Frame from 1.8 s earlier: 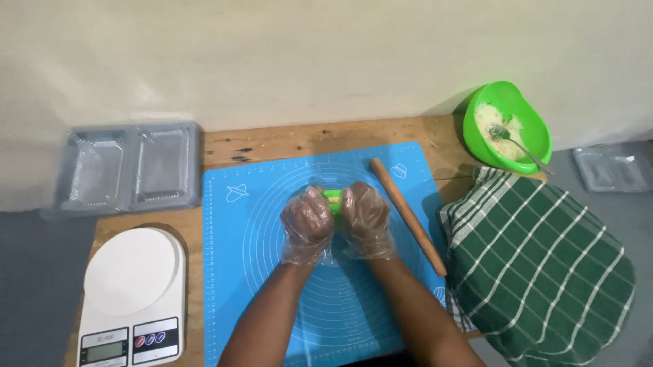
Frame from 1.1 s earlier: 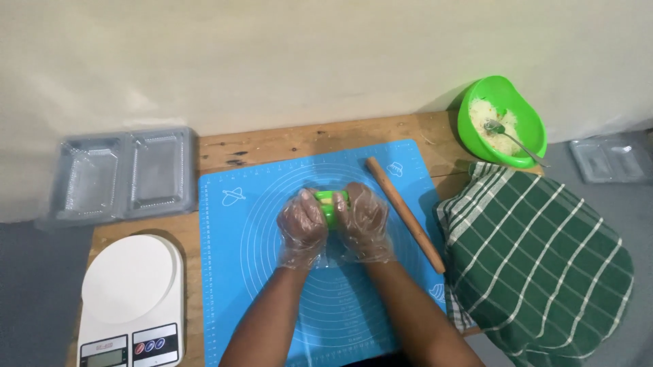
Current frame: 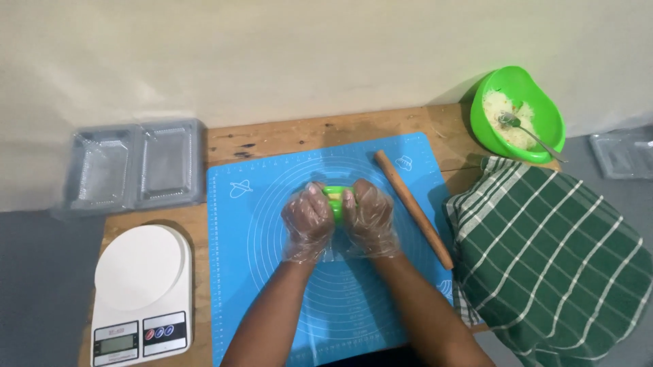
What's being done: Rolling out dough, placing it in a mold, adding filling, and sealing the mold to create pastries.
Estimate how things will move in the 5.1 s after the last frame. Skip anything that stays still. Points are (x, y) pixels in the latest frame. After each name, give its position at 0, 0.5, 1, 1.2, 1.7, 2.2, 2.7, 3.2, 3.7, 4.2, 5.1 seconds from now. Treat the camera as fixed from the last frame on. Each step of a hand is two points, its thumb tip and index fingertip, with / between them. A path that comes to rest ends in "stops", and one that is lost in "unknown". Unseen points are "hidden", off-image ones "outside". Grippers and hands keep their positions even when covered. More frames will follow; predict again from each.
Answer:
green plastic pastry mold: (336, 201) (356, 183) (346, 196) (348, 202) (331, 185) (316, 176) (317, 175) (314, 168) (297, 157) (335, 201) (338, 255)
half-moon pastry: (334, 197) (352, 174) hidden hidden hidden hidden hidden hidden hidden hidden hidden
small scrap of dough: hidden hidden hidden hidden (353, 179) (340, 195) (340, 191) (349, 186) (376, 166) (419, 277) (466, 347)
left hand: (316, 185)/(317, 185) (367, 198)/(356, 172) (345, 190)/(340, 168) (349, 193)/(347, 172) (327, 173)/(319, 163) (304, 171)/(302, 164) (308, 173)/(302, 156) (304, 174)/(299, 157) (280, 156)/(278, 140) (337, 190)/(311, 174) (454, 295)/(444, 270)
right hand: (354, 194)/(341, 187) (393, 171)/(364, 181) (354, 185)/(355, 174) (351, 189)/(353, 184) (356, 181)/(360, 165) (337, 194)/(340, 187) (338, 192)/(345, 186) (345, 188)/(350, 183) (377, 168)/(383, 164) (416, 278)/(417, 261) (463, 345)/(462, 326)

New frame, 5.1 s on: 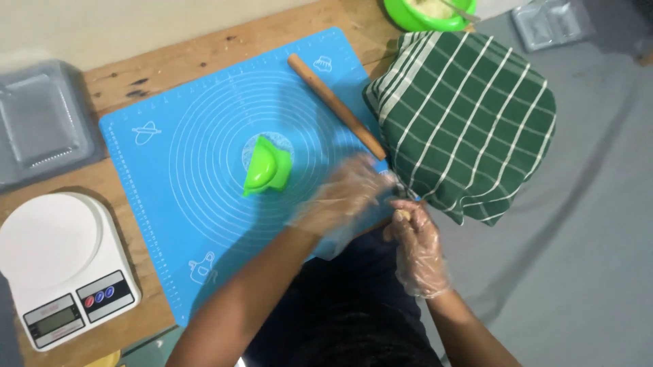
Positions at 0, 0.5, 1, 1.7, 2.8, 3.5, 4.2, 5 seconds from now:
green checkered cloth: (462, 124) (461, 129) (471, 123) (470, 119) (446, 131) (469, 122) stops
blue silicone baking mat: (263, 163) (263, 163) (263, 163) (263, 163) (276, 162) (280, 174) (275, 173) (274, 174)
left hand: (374, 165)/(363, 145) (401, 170)/(398, 162) (410, 142)/(395, 131) (405, 149)/(395, 138) (176, 119)/(161, 101) (168, 102)/(158, 102) (130, 74)/(122, 82) (164, 104)/(156, 95)
right hand: (399, 215)/(397, 199) (394, 227)/(386, 205) (397, 190)/(396, 175) (421, 166)/(424, 149) (373, 225)/(364, 211) (281, 157)/(282, 152) (346, 43)/(353, 43) (350, 22)/(351, 36)

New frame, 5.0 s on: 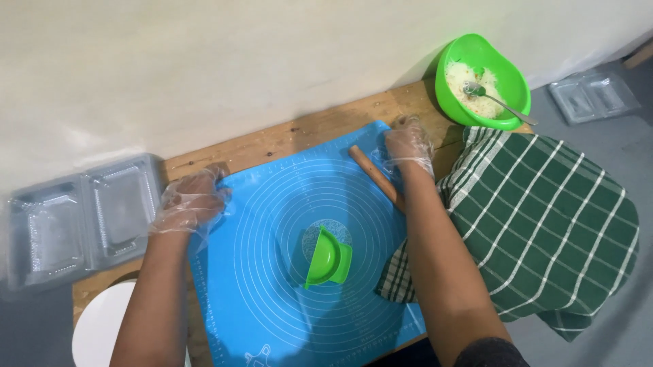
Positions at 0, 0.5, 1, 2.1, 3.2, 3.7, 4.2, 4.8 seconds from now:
left hand: (232, 193)/(224, 183) (221, 185)/(222, 178) (216, 182)/(219, 177) (219, 186)/(220, 184) (218, 190)/(217, 186) (215, 188)/(214, 183) (218, 182)/(210, 184) (211, 182)/(210, 181)
right hand: (403, 117)/(402, 128) (387, 137)/(387, 130) (400, 130)/(409, 126) (407, 123)/(409, 128) (386, 94)/(396, 88) (383, 106)/(397, 103) (388, 127)/(406, 114) (399, 121)/(406, 121)

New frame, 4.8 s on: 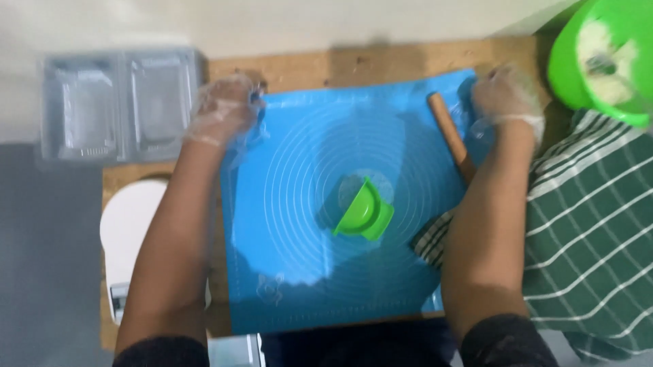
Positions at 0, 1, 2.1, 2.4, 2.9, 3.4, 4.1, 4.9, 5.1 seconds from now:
green plastic pastry mold: (365, 211) (365, 211) (371, 213) (374, 213) (369, 214) (365, 213) (359, 181) (331, 176) (330, 174)
green checkered cloth: (582, 234) (582, 234) (586, 241) (603, 246) (619, 264) (610, 266) stops
left hand: (261, 100)/(260, 98) (245, 101)/(254, 103) (396, 249)/(373, 177) (393, 250)/(383, 187) (381, 242)/(383, 196) (387, 241)/(371, 191) (388, 212)/(363, 184) (364, 202)/(312, 164) (361, 201)/(313, 164)
right hand: (489, 80)/(495, 83) (482, 89)/(494, 67) (407, 215)/(417, 209) (450, 271)/(464, 257) (467, 296)/(484, 274) (362, 224)/(371, 200) (364, 167)/(369, 147) (349, 192)/(342, 173) (347, 193)/(339, 178)

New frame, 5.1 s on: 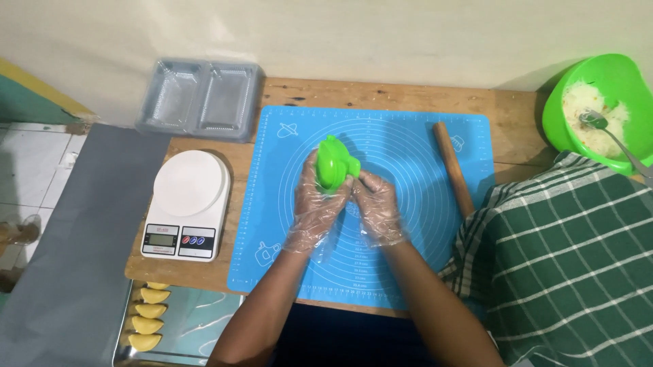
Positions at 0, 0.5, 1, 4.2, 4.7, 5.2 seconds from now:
green plastic pastry mold: (335, 163) (341, 165) (331, 163) (382, 152) (403, 141) (331, 169)
half-moon pastry: (347, 171) (342, 166) (335, 169) (125, 351) (144, 354) (144, 354)
left hand: (352, 180)/(320, 146) (335, 165)/(320, 142) (328, 182)/(313, 158) (138, 353)/(128, 356) (144, 348)/(127, 358) (83, 358)/(77, 351)
right hand: (344, 177)/(341, 165) (357, 169)/(351, 161) (354, 173)/(347, 164) (397, 191)/(409, 177) (407, 172)/(426, 167) (354, 175)/(357, 170)

